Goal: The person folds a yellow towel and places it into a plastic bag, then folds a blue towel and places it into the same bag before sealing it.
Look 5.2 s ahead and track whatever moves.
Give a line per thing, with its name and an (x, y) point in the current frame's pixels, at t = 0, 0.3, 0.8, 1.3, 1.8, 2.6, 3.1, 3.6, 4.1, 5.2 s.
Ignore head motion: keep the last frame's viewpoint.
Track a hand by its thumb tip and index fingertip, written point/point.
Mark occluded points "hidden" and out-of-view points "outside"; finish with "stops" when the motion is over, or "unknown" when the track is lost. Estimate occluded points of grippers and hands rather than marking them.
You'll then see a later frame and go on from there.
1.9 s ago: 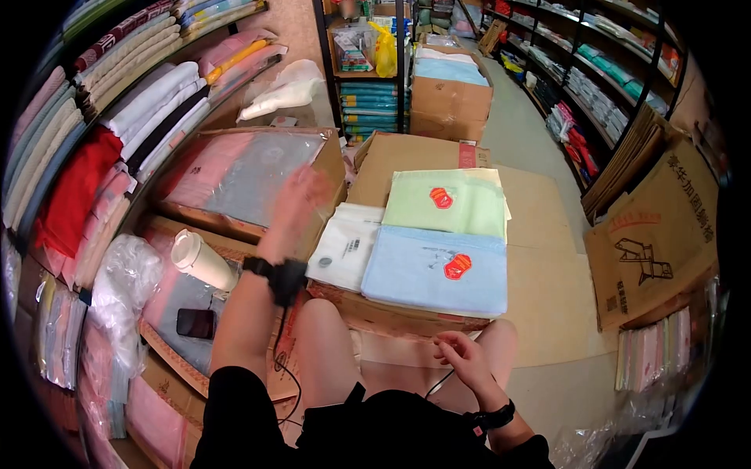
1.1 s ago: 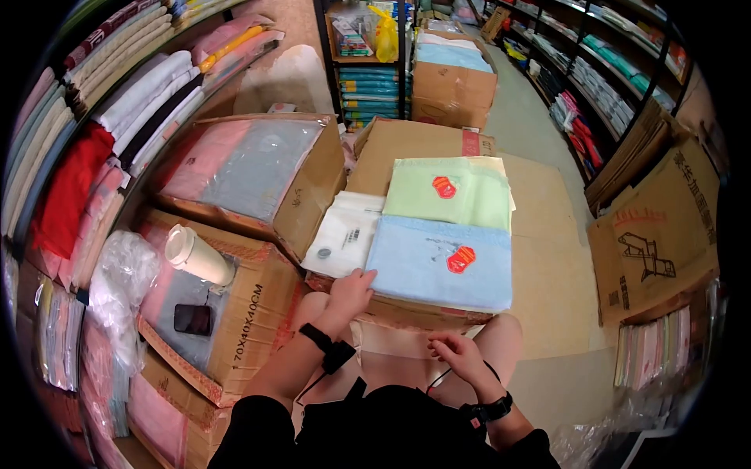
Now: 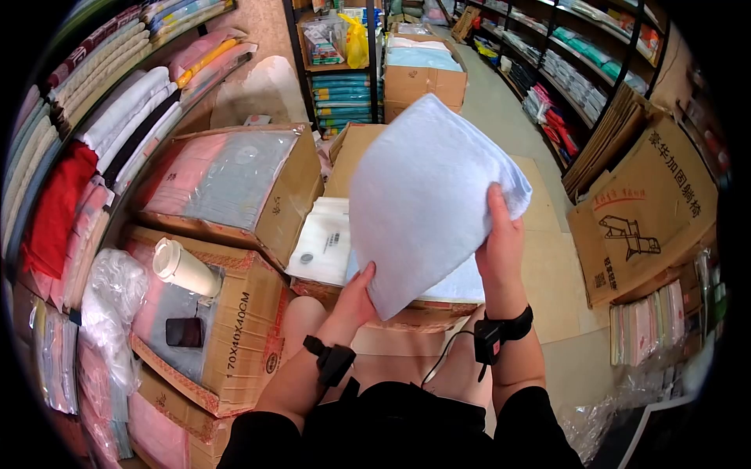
light blue towel: (432, 199) (420, 260) (424, 254) (441, 254) (443, 254) (419, 246) (426, 245) (416, 245) (417, 245) (420, 255)
left hand: (371, 261)/(376, 253) (360, 262)/(358, 257) (357, 245)/(354, 235) (423, 295)/(429, 262) (425, 281)/(437, 262) (411, 273)/(414, 247) (419, 270)/(419, 243) (403, 271)/(403, 239) (421, 293)/(426, 259) (387, 263)/(389, 263)
right hand: (496, 184)/(485, 171) (481, 260)/(482, 254) (478, 271)/(478, 266) (476, 273)/(476, 269) (473, 272)/(475, 268) (436, 285)/(426, 264) (447, 278)/(443, 253) (427, 283)/(421, 265) (429, 288)/(428, 265) (424, 270)/(430, 263)

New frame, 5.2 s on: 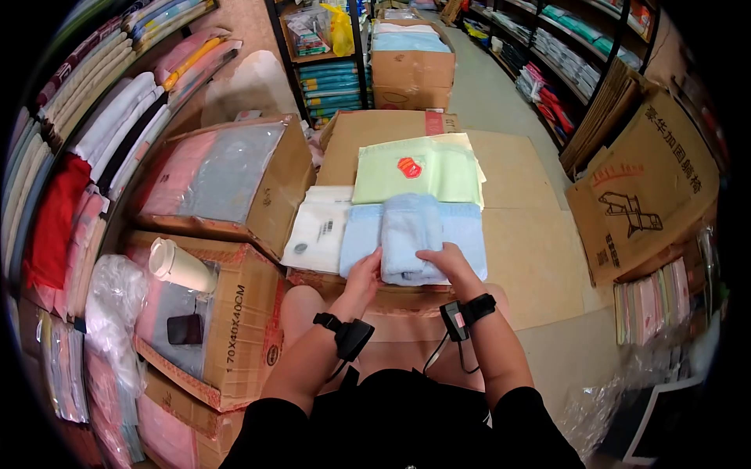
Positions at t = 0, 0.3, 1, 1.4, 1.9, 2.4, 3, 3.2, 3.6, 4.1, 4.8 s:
light blue towel: (412, 238) (411, 240) (420, 267) (425, 242) (422, 239) (405, 242) (421, 243) (421, 246) (425, 244) (439, 234) (428, 255)
left hand: (380, 247)/(383, 248) (392, 265)/(398, 263) (385, 264)/(388, 248) (396, 237)/(395, 233) (395, 248)/(381, 233) (391, 249)/(388, 248) (393, 239)/(388, 250) (390, 241)/(384, 249) (396, 237)/(391, 237) (416, 245)/(402, 246) (389, 234)/(395, 229)
right hand: (417, 252)/(424, 246) (413, 256)/(421, 247) (467, 242)/(459, 238) (459, 238)/(475, 218) (450, 246)/(465, 217) (411, 235)/(408, 219) (409, 257)/(400, 242) (436, 252)/(430, 232) (434, 278)/(431, 236) (453, 253)/(438, 226) (446, 269)/(425, 245)

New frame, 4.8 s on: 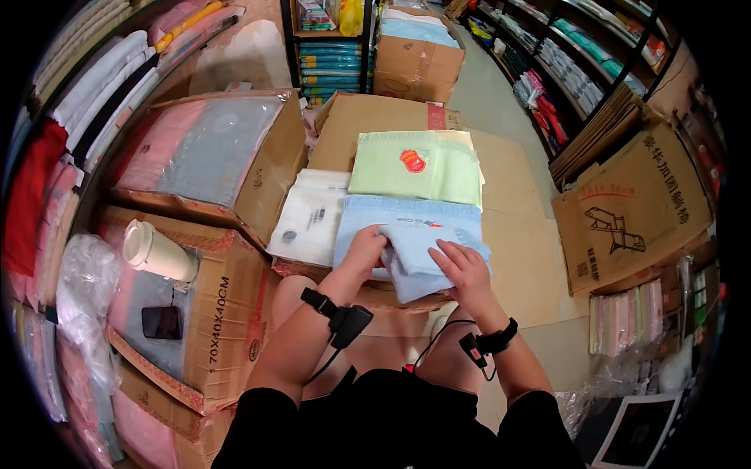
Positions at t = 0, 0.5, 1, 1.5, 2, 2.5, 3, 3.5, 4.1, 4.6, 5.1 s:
light blue towel: (431, 257) (439, 238) (427, 235) (439, 253) (438, 235) (423, 234) (429, 235) stops
translucent plastic bag: (309, 217) (309, 217) (309, 217) (309, 217) (309, 217) (309, 217) (309, 217) (309, 217) (308, 218) (313, 213) (339, 177)
left hand: (392, 231)/(398, 227) (414, 236)/(411, 218) (400, 232)/(393, 218) (426, 257)/(417, 232) (404, 214)/(398, 212) (392, 226)/(380, 231) (303, 257)/(306, 245) (303, 265)/(306, 254) (304, 252)/(304, 248) (308, 227)/(298, 226) (374, 212)/(365, 212)
right hand: (450, 274)/(434, 249) (457, 252)/(449, 229) (454, 244)/(459, 215) (450, 259)/(450, 231) (471, 227)/(474, 215) (407, 260)/(412, 226) (408, 258)/(412, 225) unknown

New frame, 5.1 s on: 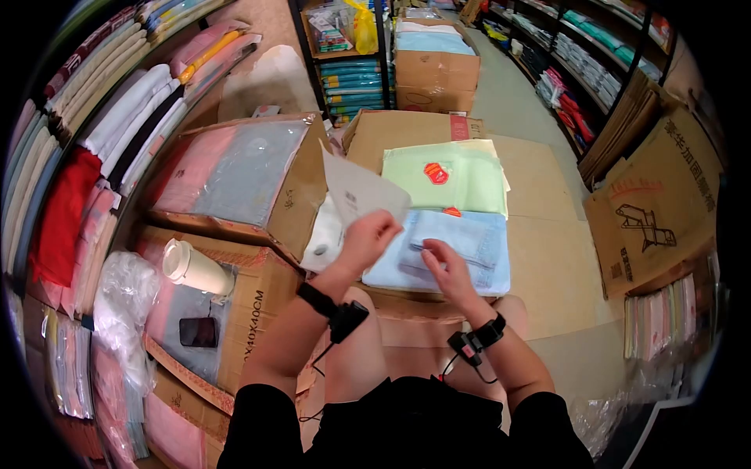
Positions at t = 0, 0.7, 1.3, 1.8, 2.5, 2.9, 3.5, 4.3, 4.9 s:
translucent plastic bag: (361, 195) (403, 241) (404, 248) (404, 246) (419, 244) (398, 262) (417, 257) (361, 248) (369, 248)
left hand: (396, 226)/(388, 227) (419, 262)/(407, 267) (416, 269)/(401, 265) (413, 278)/(404, 274) (414, 270)/(411, 268) (415, 295)/(416, 289) (415, 306)/(416, 305) (350, 264)/(348, 262) (365, 268)/(362, 265)
right hand: (424, 252)/(427, 241) (425, 257)/(423, 275) (433, 268)/(436, 287) (431, 273)/(432, 286) (418, 288)/(416, 270) (400, 283)/(400, 265) (402, 275)/(398, 246) (447, 242)/(444, 223) (439, 262)/(439, 231)

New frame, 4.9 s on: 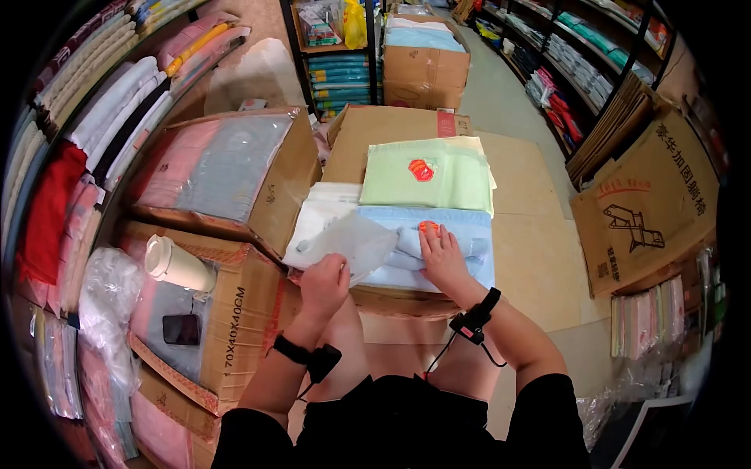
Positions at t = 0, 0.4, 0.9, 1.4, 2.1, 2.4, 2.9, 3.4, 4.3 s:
light blue towel: (437, 250) (475, 252) (468, 268) (436, 279) (423, 272) (434, 288) (429, 301) (433, 291) (436, 295)
translucent plastic bag: (351, 245) (354, 236) (394, 227) (372, 233) (371, 233) (408, 228) (406, 237) (400, 230) (400, 232)
left hand: (346, 265)/(343, 263) (351, 249)/(348, 249) (412, 244)/(406, 242) (404, 249)/(405, 244) (414, 280)/(420, 272) (392, 256)/(378, 246) (393, 263)/(386, 257) (385, 267)/(377, 275) (404, 295)/(397, 299)
right hand: (422, 260)/(423, 228) (482, 249)/(472, 222) (472, 266)/(462, 240) (437, 294)/(439, 267) (435, 291)/(437, 271) (438, 289)/(447, 275) (432, 304)/(436, 286) (433, 289)/(436, 264) (440, 271)/(433, 271)

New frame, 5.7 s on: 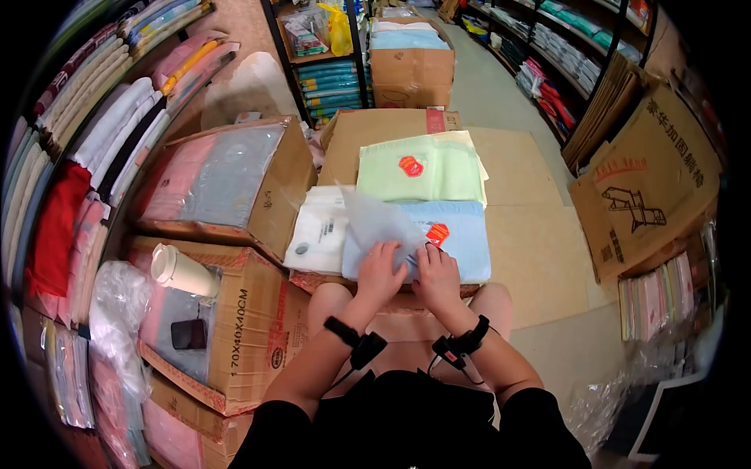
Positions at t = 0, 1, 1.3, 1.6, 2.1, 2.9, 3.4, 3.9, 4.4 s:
light blue towel: (395, 252) (395, 248) (414, 250) (398, 240) (406, 237) (403, 229) stops
translucent plastic bag: (380, 230) (376, 231) (388, 219) (387, 225) (398, 231) stops
left hand: (402, 259)/(397, 244) (412, 253)/(410, 250) (406, 253)/(399, 253) (415, 260)/(410, 260) (413, 276)/(399, 274) (391, 276)/(383, 272) (397, 276)/(392, 258) (396, 269)/(393, 267) (392, 281)/(393, 253)
right hand: (420, 278)/(422, 245) (428, 277)/(420, 258) (434, 279)/(440, 248) (430, 281)/(429, 254) (433, 271)/(441, 254) (434, 265)/(439, 254) (438, 254)/(448, 241) (411, 286)/(410, 264) (423, 280)/(419, 249)

